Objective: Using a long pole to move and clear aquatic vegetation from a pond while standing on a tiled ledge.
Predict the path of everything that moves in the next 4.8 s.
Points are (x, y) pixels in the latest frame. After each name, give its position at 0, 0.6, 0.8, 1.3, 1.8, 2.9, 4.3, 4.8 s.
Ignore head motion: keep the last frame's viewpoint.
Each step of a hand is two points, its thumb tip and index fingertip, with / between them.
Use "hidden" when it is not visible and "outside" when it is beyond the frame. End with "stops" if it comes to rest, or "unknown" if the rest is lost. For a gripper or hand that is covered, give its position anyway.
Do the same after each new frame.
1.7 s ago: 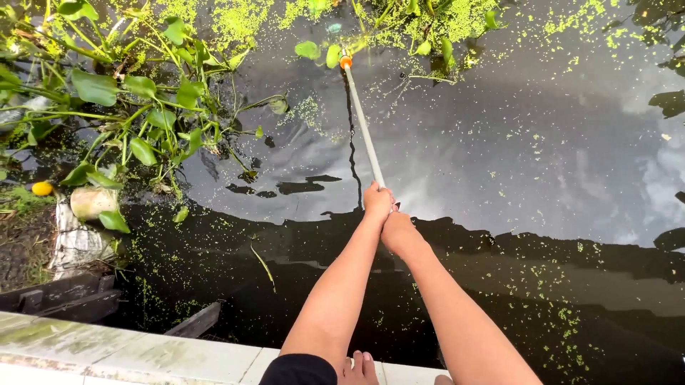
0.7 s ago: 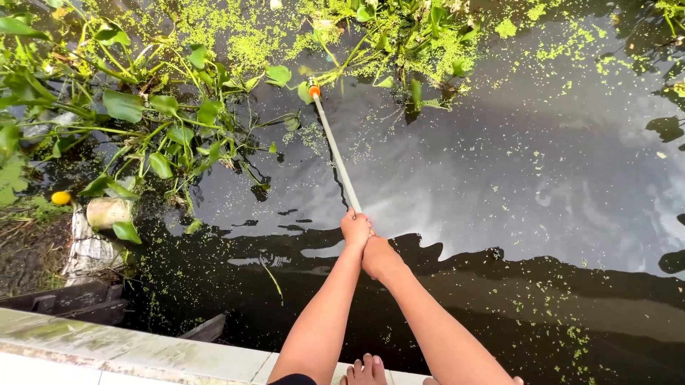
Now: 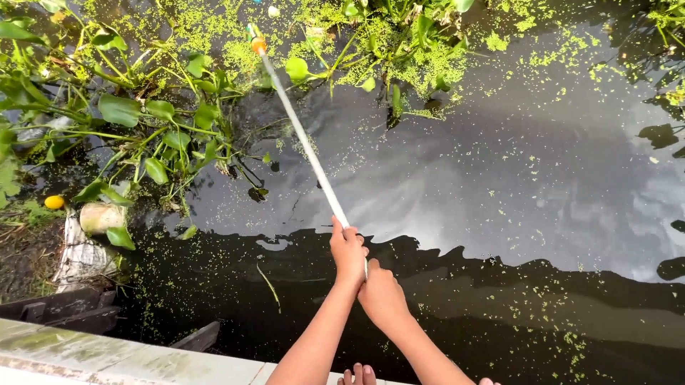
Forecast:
long grey pole with orange tip: (308, 150) (430, 122) (418, 139) (410, 148) (397, 153) (359, 167) (359, 150) (338, 162)
broad-leaved water hyacinth clump: (407, 37) (426, 40) (421, 54) (415, 59) (393, 61) (351, 65) (345, 72) (321, 94)
left hand: (348, 231)/(334, 217) (438, 184)/(429, 180) (436, 191)/(433, 195) (426, 192)/(434, 202) (416, 198)/(425, 207) (382, 220)/(393, 229) (387, 198)/(398, 209) (368, 216)/(378, 226)
right hand: (371, 285)/(369, 285) (439, 191)/(447, 200) (430, 210)/(432, 222) (423, 234)/(426, 237) (418, 240)/(418, 242) (387, 269)/(392, 269) (388, 253)/(395, 239) (373, 275)/(380, 258)

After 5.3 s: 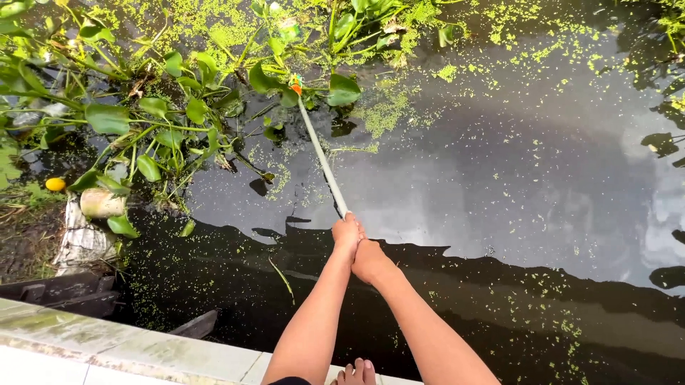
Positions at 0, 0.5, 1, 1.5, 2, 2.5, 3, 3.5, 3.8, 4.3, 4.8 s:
long grey pole with orange tip: (323, 158) (303, 165) (292, 163) (356, 117) (423, 91) (413, 124) (418, 135) (410, 151) (388, 177) (396, 190) (445, 149)
broad-leaved water hyacinth clump: (300, 86) (264, 92) (231, 96) stops
long-stemmed water hyacinth clump: (369, 24) (369, 24) (369, 24) (369, 24) (401, 1) (401, 7) (406, 18) (410, 28) (411, 37) (406, 46) (426, 39)
left hand: (350, 215)/(358, 223) (334, 218)/(342, 223) (328, 210)/(337, 215) (383, 185)/(381, 188) (347, 216)/(342, 212) (355, 216)/(356, 216) (378, 226)/(382, 227) (391, 225)/(395, 228) (393, 227)/(392, 231) (414, 249)/(400, 234) (443, 213)/(439, 215)
right hand: (355, 266)/(359, 258) (343, 268)/(346, 258) (343, 261)/(343, 255) (397, 238)/(401, 235) (440, 162)/(446, 159) (434, 192)/(447, 196) (434, 194)/(437, 209) (432, 213)/(430, 234) (413, 243)/(414, 265) (413, 292)/(412, 321) (439, 231)/(442, 239)

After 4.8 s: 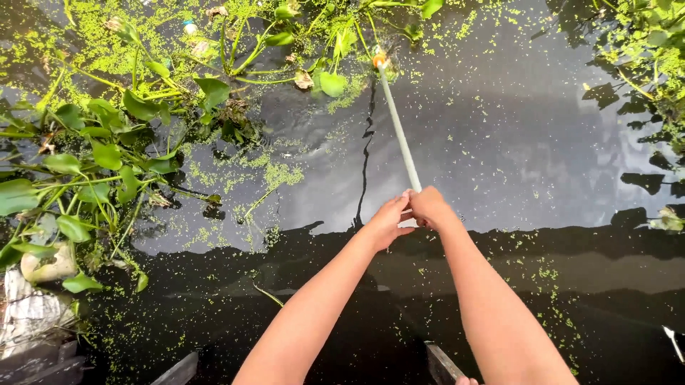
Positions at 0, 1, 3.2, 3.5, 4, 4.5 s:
long grey pole with orange tip: (398, 128) (338, 167) (403, 191) (323, 207) (345, 235) (423, 146)
long-stemmed water hyacinth clump: (359, 24) (336, 43) (270, 77) (270, 71) stops
left hand: (409, 189)/(406, 193) (372, 210)/(381, 218) (426, 187)/(424, 194) (357, 219)/(347, 226) (367, 233)/(363, 239) (432, 204)/(419, 198)
right hand: (409, 209)/(413, 217) (377, 252)/(388, 259) (525, 284)/(552, 283) (391, 276)/(397, 266) (464, 315)/(479, 315) (524, 262)/(540, 284)

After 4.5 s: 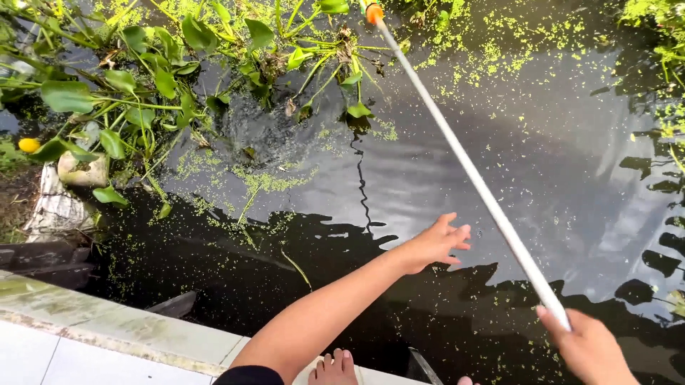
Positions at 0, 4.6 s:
long grey pole with orange tip: (469, 169) (432, 88)
right hand: (536, 312)/(546, 338) (436, 141)/(447, 142)

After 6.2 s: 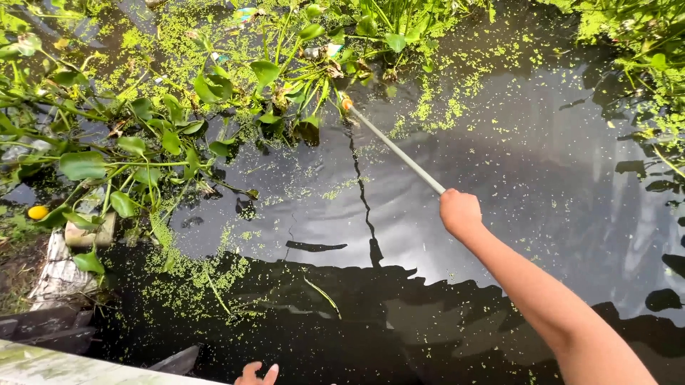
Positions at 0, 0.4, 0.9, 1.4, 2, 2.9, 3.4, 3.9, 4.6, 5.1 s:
long grey pole with orange tip: (398, 152) (394, 164) (392, 177) (378, 177) (341, 196) (415, 102) (354, 137) (332, 146) (305, 161) (285, 166)
long-stemmed water hyacinth clump: (319, 73) (322, 74) (319, 73) (311, 73) (298, 76) (298, 76) (297, 85) (268, 88) (227, 92) (189, 103)
tall leafy water hyacinth clump: (405, 24) (405, 24) (405, 24) (405, 24) (405, 24) (405, 24) (405, 24) (405, 24) (299, 55) (266, 61)
left hand: (278, 349)/(260, 348) (368, 267)/(359, 272) (404, 225)/(398, 241) (410, 207)/(412, 214) (376, 220)/(381, 228) (441, 130)/(436, 131) (379, 164)/(381, 169) (358, 173)/(365, 178) (337, 187)/(349, 193) (316, 190)/(330, 194)
right hand: (455, 209)/(453, 209) (438, 224)/(446, 227) (437, 243)/(449, 252) (429, 264)/(445, 274) (413, 275)/(432, 284) (448, 180)/(460, 185) (390, 201)/(388, 204) (369, 212)/(368, 219) (348, 230)/(350, 236) (330, 231)/(334, 238)

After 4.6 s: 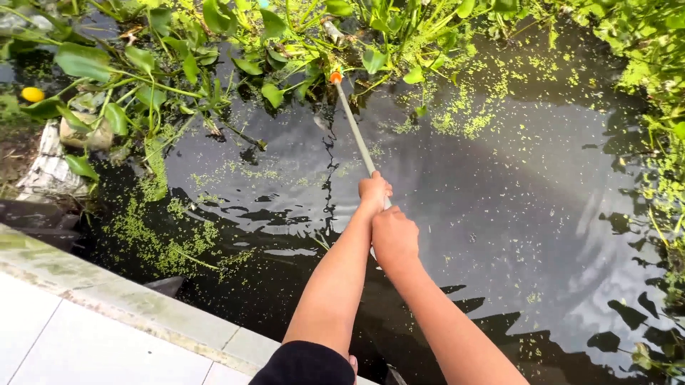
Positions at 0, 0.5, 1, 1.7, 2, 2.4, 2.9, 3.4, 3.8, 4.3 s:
long grey pole with orange tip: (360, 141) (341, 141) (321, 141) (302, 141) (289, 146) (275, 156) (277, 141) (453, 183) (389, 172) (315, 156)
long-stemmed water hyacinth clump: (312, 51) (270, 52) (256, 54) (265, 46) (255, 51) (239, 53) (223, 56) (210, 77) stops
tall leafy water hyacinth clump: (405, 37) (372, 35) (358, 40) (356, 47) (344, 49) (325, 53) (309, 60) (282, 85) (289, 66) (299, 56)
left hand: (376, 173)/(386, 181) (358, 170)/(370, 179) (337, 173)/(348, 181) (313, 183)/(320, 189) (304, 187)/(310, 194) (292, 196)/(298, 202) (303, 170)/(307, 176) (513, 219)/(517, 237) (427, 198)/(427, 200) (340, 183)/(342, 188)
right hand: (393, 223)/(392, 229) (375, 220)/(377, 227) (348, 222)/(351, 228) (321, 228)/(323, 236) (312, 234)/(314, 241) (304, 245)/(304, 252) (329, 224)/(326, 231) (581, 302)/(582, 286) (447, 260)/(450, 261) (350, 231)/(354, 231)

